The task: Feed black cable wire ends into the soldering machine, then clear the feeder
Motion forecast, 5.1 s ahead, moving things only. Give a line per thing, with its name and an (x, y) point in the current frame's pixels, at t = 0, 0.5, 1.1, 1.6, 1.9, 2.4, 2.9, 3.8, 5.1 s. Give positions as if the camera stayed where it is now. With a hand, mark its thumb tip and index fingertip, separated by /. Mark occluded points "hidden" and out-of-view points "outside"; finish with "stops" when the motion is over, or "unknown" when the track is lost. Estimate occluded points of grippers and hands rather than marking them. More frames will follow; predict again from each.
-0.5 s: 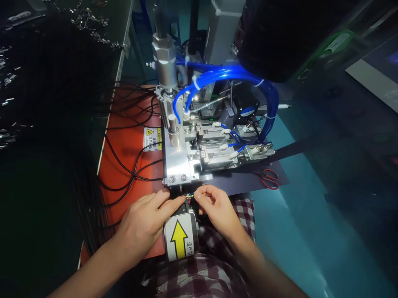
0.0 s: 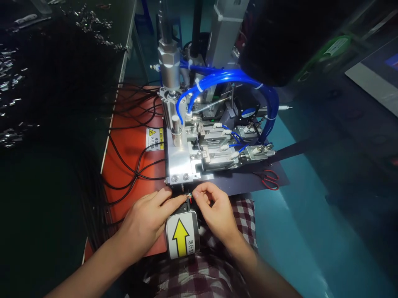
left hand: (169, 204)/(185, 197) (170, 205)/(185, 196) (169, 204)/(182, 198) (171, 204)/(183, 198) (171, 204)/(183, 199) (172, 204)/(183, 198) (172, 204)/(183, 199) (171, 205)/(184, 199) (174, 212)/(185, 200)
right hand: (195, 191)/(195, 196) (197, 193)/(195, 198) (191, 191)/(190, 197) (189, 191)/(191, 197) (188, 193)/(189, 195) (193, 191)/(195, 194) (190, 202)/(192, 207) (197, 193)/(197, 201) (195, 188)/(195, 198)

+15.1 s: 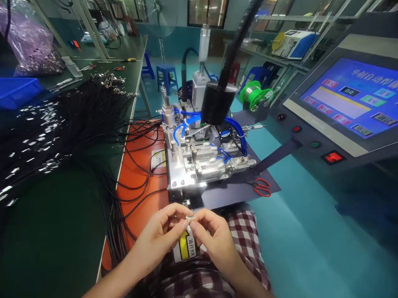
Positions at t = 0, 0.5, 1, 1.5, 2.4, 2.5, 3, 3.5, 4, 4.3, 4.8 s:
black cable with colored wire ends: (189, 220) (188, 223) (190, 220) (190, 220) (190, 221) (191, 223) (193, 228) (190, 222) (187, 219) stops
left hand: (192, 218)/(191, 221) (189, 221)/(184, 229) (193, 220)/(187, 225) (190, 219)/(187, 224) (193, 221)/(188, 226) (194, 223)/(189, 227) (195, 227)/(190, 231) (192, 220)/(188, 226) (188, 216)/(184, 223) (188, 217)/(185, 225) (188, 216)/(186, 219)
right hand: (190, 221)/(191, 228) (184, 227)/(186, 237) (192, 221)/(194, 226) (195, 220)/(196, 227) (192, 223)/(194, 225) (194, 223)/(195, 227) (195, 224)/(198, 227) (192, 220)/(194, 227) (189, 218)/(189, 218) (189, 216)/(190, 220) (191, 211)/(192, 218)

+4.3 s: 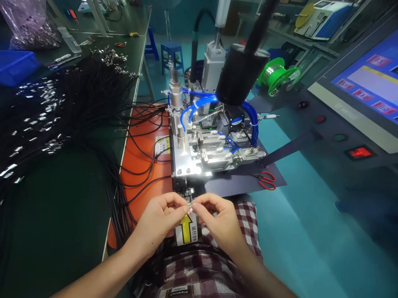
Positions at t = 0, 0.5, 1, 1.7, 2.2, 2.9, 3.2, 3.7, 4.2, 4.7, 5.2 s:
black cable with colored wire ends: (190, 206) (190, 204) (192, 190) stops
left hand: (192, 205)/(188, 212) (192, 204)/(190, 207) (178, 196)/(191, 190) (177, 197)/(190, 189) (178, 196)/(189, 189) (180, 198)/(191, 189) (180, 199)/(190, 190) (180, 198)/(190, 190) stops
right hand: (193, 204)/(193, 208) (195, 199)/(196, 206) (196, 186)/(198, 192) (196, 185)/(198, 192) (196, 186)/(197, 192) (196, 187)/(197, 192) (201, 186)/(203, 191) (195, 186)/(197, 192) (196, 186)/(198, 192) (197, 186)/(198, 192) (194, 192)/(195, 199)

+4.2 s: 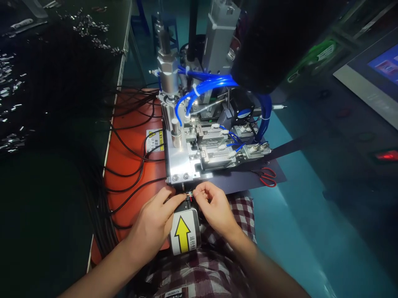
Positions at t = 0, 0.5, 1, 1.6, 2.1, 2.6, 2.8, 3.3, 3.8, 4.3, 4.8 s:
left hand: (174, 205)/(188, 197) (174, 203)/(189, 197) (177, 203)/(188, 199) (176, 203)/(187, 199) (175, 203)/(188, 199) (175, 204)/(188, 198) (175, 204)/(188, 198) (172, 209)/(185, 196) (170, 212)/(184, 196) (174, 210)/(185, 196) (175, 208)/(185, 195)
right hand: (195, 190)/(196, 197) (195, 190)/(197, 198) (192, 199)/(193, 205) (196, 194)/(197, 200) (195, 192)/(193, 197) (192, 190)/(195, 195) (192, 189)/(195, 196) (193, 190)/(196, 199) (196, 189)/(196, 199) (195, 187)/(196, 197) (193, 188)/(196, 197)

